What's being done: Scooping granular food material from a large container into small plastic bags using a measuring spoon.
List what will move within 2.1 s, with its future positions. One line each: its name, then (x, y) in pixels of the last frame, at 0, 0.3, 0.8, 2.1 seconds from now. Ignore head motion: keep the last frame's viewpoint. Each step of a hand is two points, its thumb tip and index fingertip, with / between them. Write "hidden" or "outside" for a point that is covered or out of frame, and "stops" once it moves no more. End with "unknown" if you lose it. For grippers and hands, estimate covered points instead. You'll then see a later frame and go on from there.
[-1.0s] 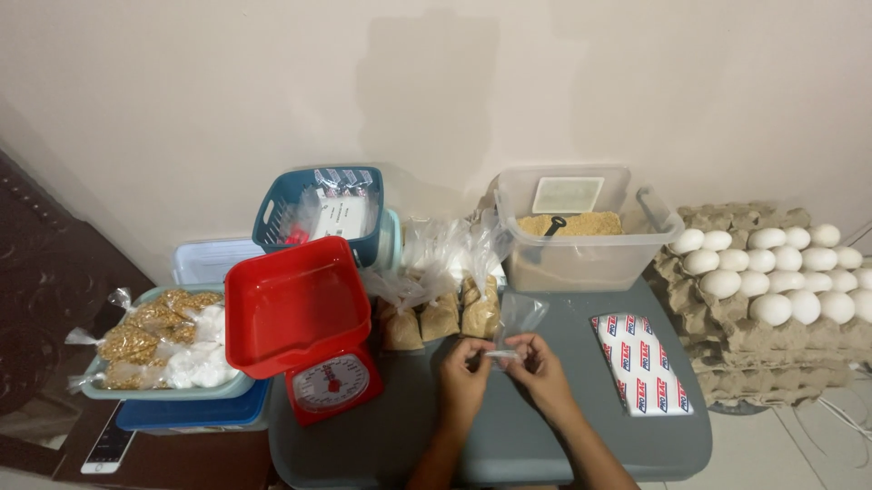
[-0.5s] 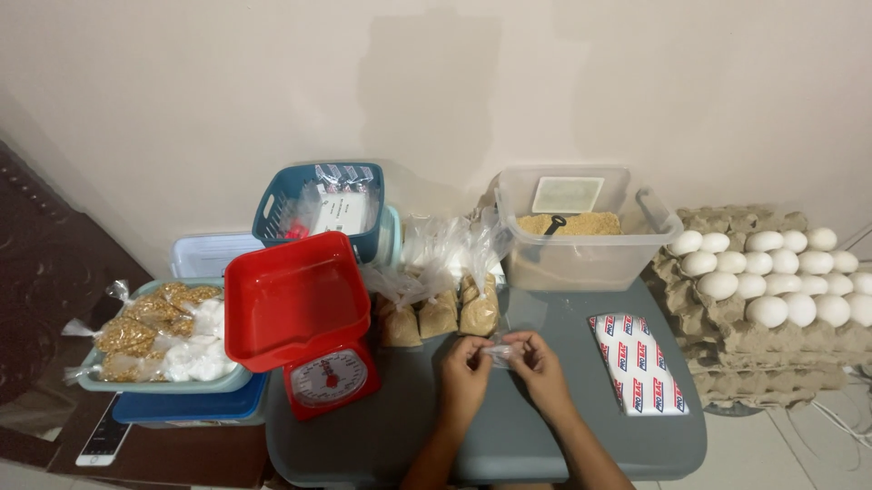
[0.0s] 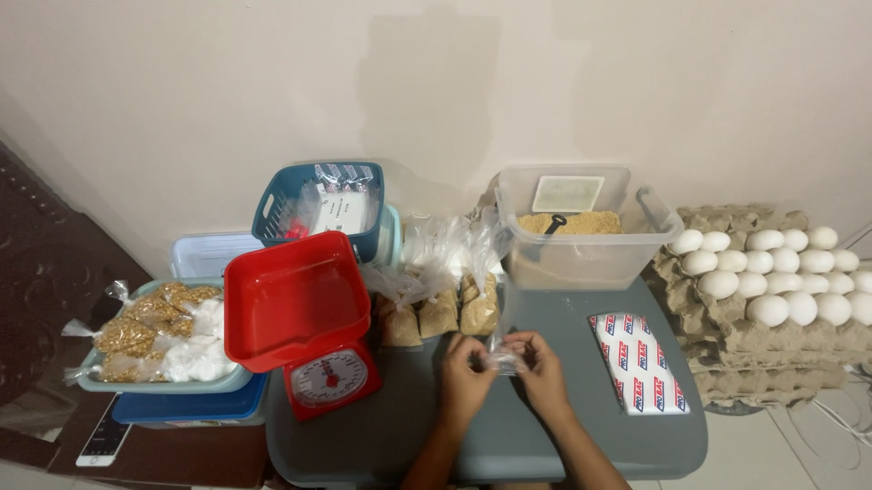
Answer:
left hand: (489, 364)/(483, 361) (487, 368)/(483, 362) (480, 350)/(480, 346) (476, 358)/(480, 344)

